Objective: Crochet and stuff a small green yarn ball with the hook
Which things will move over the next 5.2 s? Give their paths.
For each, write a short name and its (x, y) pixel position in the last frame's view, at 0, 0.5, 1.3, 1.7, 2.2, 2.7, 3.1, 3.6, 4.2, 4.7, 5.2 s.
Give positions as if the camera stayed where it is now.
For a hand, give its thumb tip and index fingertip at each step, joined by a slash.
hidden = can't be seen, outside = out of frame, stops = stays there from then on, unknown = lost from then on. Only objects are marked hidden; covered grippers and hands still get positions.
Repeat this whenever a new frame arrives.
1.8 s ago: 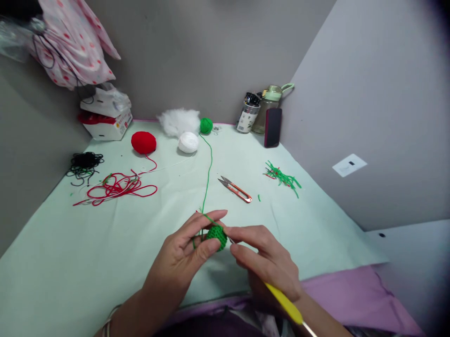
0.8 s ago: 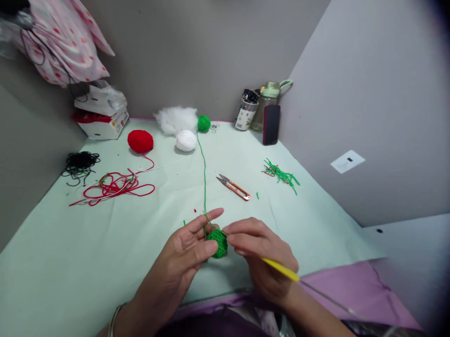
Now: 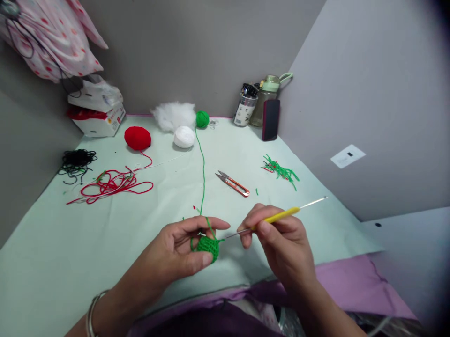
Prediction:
small green crocheted piece: (208, 247) (219, 236) (214, 232) (213, 233) (213, 231) (216, 226) (221, 232) (211, 232) (218, 230) (210, 234) (216, 237)
yellow-handled crochet hook: (276, 218) (268, 215) (267, 217) (264, 208) (272, 259) (281, 248) (253, 289) (284, 246) (245, 278) (275, 214) (265, 219)
left hand: (218, 252)/(223, 226) (222, 238)/(223, 210) (224, 237)/(222, 204) (224, 238)/(227, 208) (220, 233)/(226, 209) (217, 228)/(211, 201) (223, 224)/(221, 200) (220, 236)/(220, 200) (228, 230)/(220, 199) (214, 233)/(225, 213) (229, 246)/(227, 213)
right hand: (258, 222)/(248, 225) (248, 221)/(237, 222) (245, 221)/(233, 221) (247, 215)/(236, 220) (235, 238)/(219, 239) (238, 235)/(222, 236) (231, 248)/(216, 253) (244, 237)/(234, 235) (227, 239)/(212, 235) (254, 220)/(244, 222) (241, 225)/(230, 226)

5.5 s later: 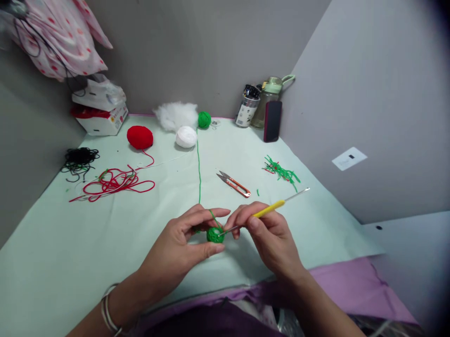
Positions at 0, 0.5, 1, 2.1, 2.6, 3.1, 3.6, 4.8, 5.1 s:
small green crocheted piece: (215, 235) (212, 233) (220, 236) (226, 238) (220, 238) (225, 238) (221, 235) (214, 233) (214, 232)
yellow-handled crochet hook: (266, 211) (276, 243) (278, 281) (274, 260) (276, 210) (287, 225) (274, 214) (281, 220) (285, 254)
left hand: (230, 244)/(230, 214) (225, 235)/(226, 209) (227, 237)/(227, 210) (230, 239)/(229, 210) (222, 240)/(231, 221) (243, 249)/(236, 191) (229, 236)/(225, 202) (224, 240)/(221, 207) (225, 241)/(221, 206)
right hand: (248, 219)/(236, 226) (238, 239)/(224, 241) (238, 245)/(223, 240) (236, 238)/(224, 233) (262, 214)/(252, 220) (256, 228)/(246, 227) (247, 215)/(238, 217) (250, 228)/(236, 233) (241, 246)/(227, 245)

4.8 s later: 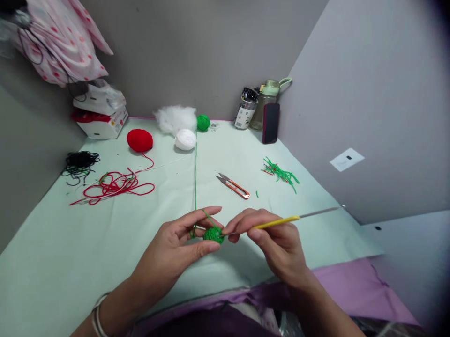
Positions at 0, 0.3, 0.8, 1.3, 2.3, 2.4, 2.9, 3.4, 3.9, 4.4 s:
small green crocheted piece: (214, 235) (213, 234) (218, 235) (216, 231) (211, 247) (209, 249) (211, 244) (217, 236) (218, 237) (219, 239)
yellow-handled crochet hook: (278, 222) (282, 255) (254, 303) (260, 286) (271, 223) (268, 223) (267, 216) (260, 217) (280, 258) (266, 229)
left hand: (223, 243)/(221, 209) (225, 243)/(220, 208) (218, 232)/(209, 206) (219, 234)/(207, 203) (216, 251)/(223, 224) (215, 248)/(223, 227) (217, 229)/(230, 218) (216, 232)/(223, 213) (222, 234)/(220, 208) (221, 235)/(222, 211)
right hand: (248, 230)/(235, 235) (240, 248)/(225, 247) (229, 246)/(214, 250) (233, 244)/(218, 243) (252, 231)/(242, 235) (251, 228)/(241, 232) (249, 219)/(241, 224) (244, 222)/(236, 225) (237, 238)/(225, 236) (232, 228)/(228, 228)

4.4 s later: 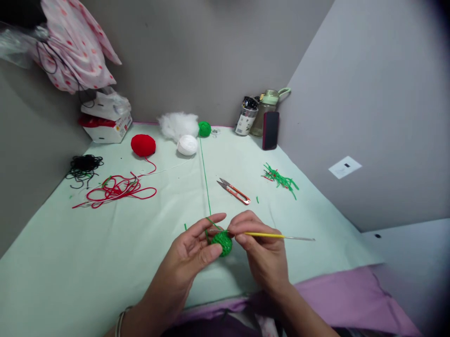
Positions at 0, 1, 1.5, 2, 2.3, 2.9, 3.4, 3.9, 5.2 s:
small green crocheted piece: (221, 244) (216, 237) (216, 238) (217, 236) (218, 238) (222, 240) (218, 239) (218, 238) (220, 245)
yellow-handled crochet hook: (267, 235) (282, 237) (283, 255) (283, 231) (282, 231) (280, 261) (270, 225) (288, 239) (304, 285)
left hand: (224, 240)/(224, 216) (218, 235)/(219, 229) (222, 237)/(220, 235) (217, 230)/(218, 226) (218, 229)/(219, 225) (225, 239)/(223, 216) (225, 239)/(214, 202) (225, 239)/(214, 203) (231, 249)/(220, 207)
right hand: (234, 233)/(230, 233) (255, 230)/(242, 233) (245, 237)/(233, 235) (257, 225)/(244, 227) (254, 226)/(241, 229) (239, 243)/(229, 237) (252, 226)/(242, 232) (254, 239)/(238, 244) (257, 263)/(242, 254)

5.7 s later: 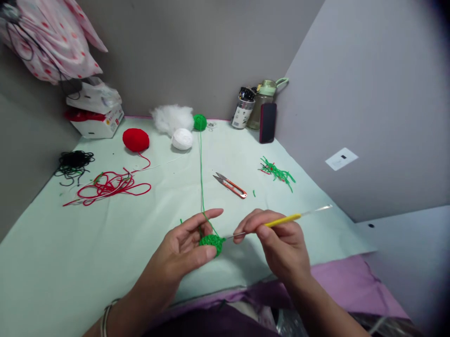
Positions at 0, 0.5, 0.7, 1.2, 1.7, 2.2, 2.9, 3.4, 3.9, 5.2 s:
small green crocheted piece: (212, 244) (217, 249) (216, 247) (215, 244) (221, 242) (219, 242) (222, 244) (214, 237) stops
yellow-handled crochet hook: (278, 222) (265, 214) (262, 215) (259, 215) (264, 219) (258, 214) (263, 220) (272, 242) (270, 242) (265, 238)
left hand: (219, 244)/(219, 211) (218, 235)/(228, 219) (219, 235)/(227, 218) (217, 233)/(224, 216) (222, 236)/(224, 216) (219, 232)/(217, 204) (226, 245)/(225, 210) (230, 245)/(219, 197) (233, 249)/(219, 198) (222, 243)/(206, 189)
right hand: (256, 227)/(244, 232) (252, 218)/(244, 230) (247, 219)/(239, 230) (245, 216)/(237, 226) (245, 217)/(237, 220) (244, 215)/(235, 222) (246, 223)/(236, 229) (231, 237)/(224, 233) (229, 236)/(223, 230) (229, 238)/(221, 235)

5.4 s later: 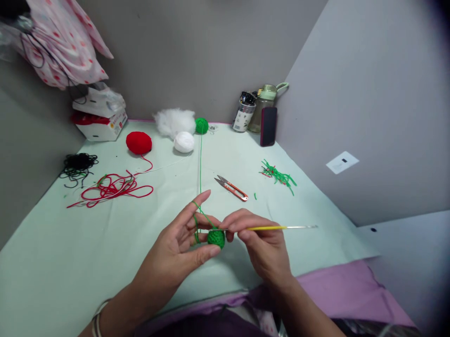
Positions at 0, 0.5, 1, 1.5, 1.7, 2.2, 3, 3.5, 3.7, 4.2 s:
yellow-handled crochet hook: (264, 228) (275, 219) (285, 247) (279, 242) (261, 287) (286, 245) (264, 222) (279, 240) (276, 221) (277, 224)
left hand: (223, 242)/(208, 193) (219, 238)/(208, 195) (222, 236)/(210, 198) (223, 236)/(215, 201) (227, 240)/(217, 203) (215, 234)/(219, 209) (218, 231)/(216, 200) (218, 231)/(222, 222) (214, 225)/(218, 225) (212, 224)/(216, 224)
right hand: (238, 231)/(231, 231) (252, 224)/(241, 231) (246, 243)/(232, 240) (246, 239)/(233, 236) (226, 246)/(218, 240) (249, 240)/(237, 237) (239, 227)/(230, 225) (240, 226)/(230, 225) (248, 218)/(238, 217) (248, 224)/(239, 223)

